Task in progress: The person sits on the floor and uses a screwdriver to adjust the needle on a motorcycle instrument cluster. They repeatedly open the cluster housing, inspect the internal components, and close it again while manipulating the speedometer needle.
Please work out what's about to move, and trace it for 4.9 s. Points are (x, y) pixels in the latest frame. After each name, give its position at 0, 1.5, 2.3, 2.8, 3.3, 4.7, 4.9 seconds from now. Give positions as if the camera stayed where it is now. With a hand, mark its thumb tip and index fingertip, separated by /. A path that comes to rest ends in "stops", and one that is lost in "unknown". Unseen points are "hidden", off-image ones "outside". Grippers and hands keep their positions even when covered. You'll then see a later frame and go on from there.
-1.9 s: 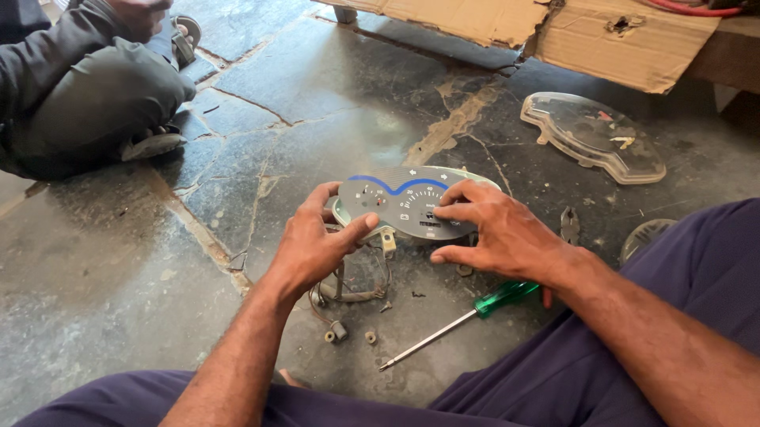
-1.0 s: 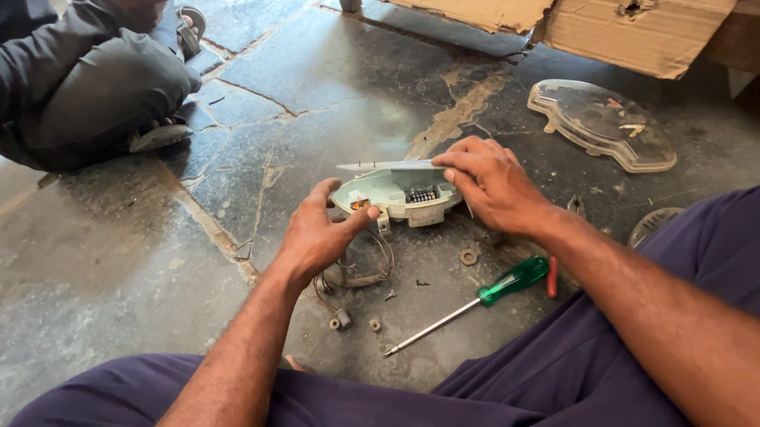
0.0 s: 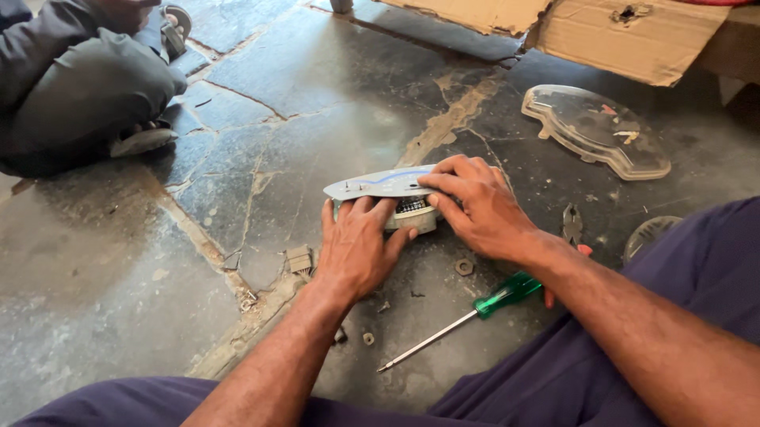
grey speedometer dial plate with blue stripe: (401, 181) (411, 157) (412, 161) (409, 179) (409, 185) (412, 197) (411, 197)
left hand: (413, 233)/(397, 193) (412, 203)/(412, 198) (407, 204)/(406, 187) (334, 203)/(341, 200) (336, 206)/(347, 192) (336, 209)/(344, 182) (336, 209)/(344, 183)
right hand: (436, 198)/(423, 180) (453, 168)/(442, 156) (452, 169)/(441, 158) (442, 194)/(430, 175) (442, 212)/(428, 187) (448, 236)/(436, 204) (449, 237)/(437, 205)

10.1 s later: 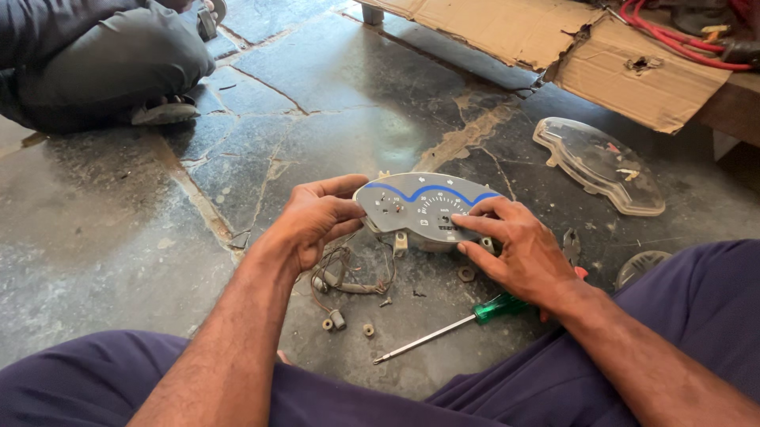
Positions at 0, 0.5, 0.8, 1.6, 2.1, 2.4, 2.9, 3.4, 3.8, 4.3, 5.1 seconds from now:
left hand: (364, 209)/(365, 182) (355, 209)/(368, 184) (366, 208)/(365, 188) (387, 237)/(370, 189) (389, 254)/(366, 189) (392, 247)/(362, 188) (391, 246)/(365, 190) stops
right hand: (463, 250)/(455, 218) (456, 247)/(452, 217) (457, 237)/(455, 222) (455, 230)/(458, 222) (451, 230)/(464, 229) (458, 229)/(459, 225) (463, 226)/(464, 221) (455, 221)/(467, 221) (452, 263)/(456, 197) (446, 248)/(448, 218) (445, 260)/(452, 225)

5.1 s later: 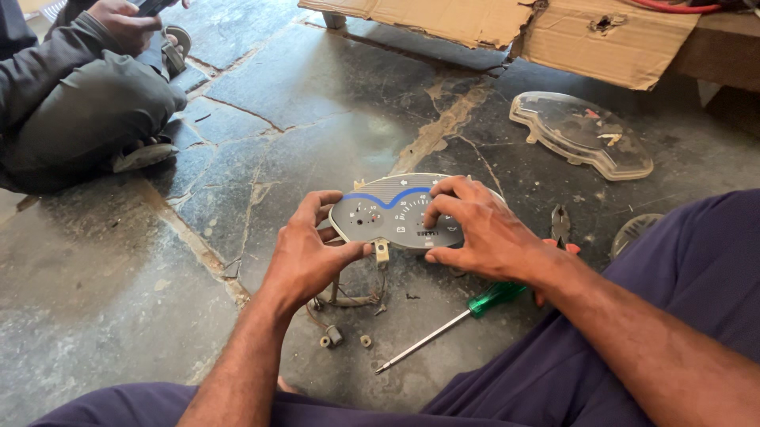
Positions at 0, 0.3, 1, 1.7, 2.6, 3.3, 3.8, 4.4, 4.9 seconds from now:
grey speedometer dial plate with blue stripe: (412, 212) (412, 209) (419, 206) (410, 194) (439, 142) (430, 145) stops
left hand: (369, 250)/(338, 196) (367, 245)/(336, 190) (369, 230)/(335, 184) (366, 211)/(326, 180) (388, 251)/(382, 199) (433, 259)/(410, 189) (432, 263)/(423, 216) (446, 235)/(415, 223) (444, 237)/(410, 218)
right hand: (429, 259)/(430, 223) (435, 251)/(438, 210) (435, 289)/(425, 246) (448, 217)/(436, 197) (488, 160)/(489, 147) (486, 159)/(484, 149) stops

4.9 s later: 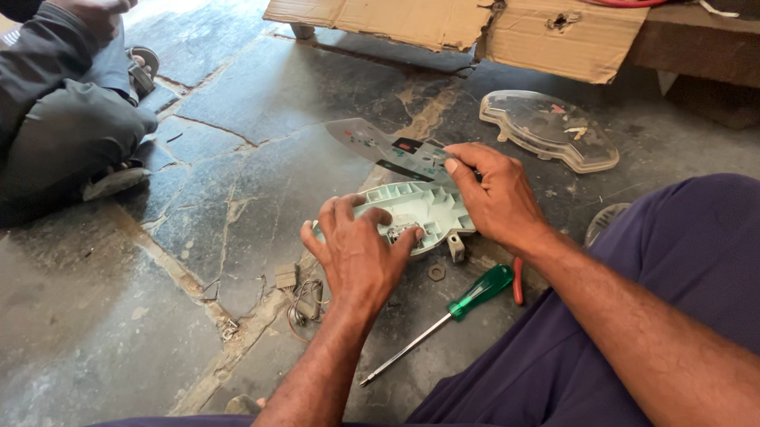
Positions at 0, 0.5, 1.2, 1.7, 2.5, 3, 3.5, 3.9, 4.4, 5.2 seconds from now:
left hand: (420, 238)/(387, 222) (416, 236)/(390, 217) (417, 235)/(391, 220) (414, 233)/(391, 215) (404, 231)/(399, 215) (397, 231)/(400, 205) (402, 232)/(402, 200) (420, 233)/(401, 213) (405, 238)/(398, 207) (408, 235)/(404, 213)

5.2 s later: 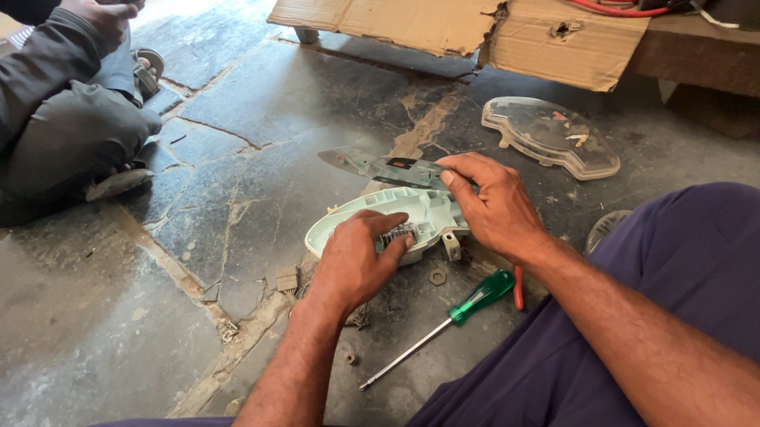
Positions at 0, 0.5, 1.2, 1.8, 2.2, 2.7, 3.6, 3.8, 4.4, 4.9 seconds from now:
grey speedometer dial plate with blue stripe: (394, 170) (393, 168) (395, 184) (389, 207) (393, 214) (392, 222) (392, 223) (392, 223) (393, 224) (398, 225)
left hand: (406, 241)/(403, 218) (399, 239)/(396, 223) (402, 250)/(328, 189) (385, 258)/(294, 191) (375, 264)/(307, 189) (370, 262)/(322, 204) stops
right hand: (446, 174)/(442, 162) (444, 173)/(441, 162) (438, 190)/(431, 180) (429, 233)/(413, 210) (425, 252)/(413, 222) (430, 259)/(415, 228) (432, 262)/(410, 226) (429, 261)/(412, 227) (421, 234)/(418, 226) (457, 198)/(453, 189)

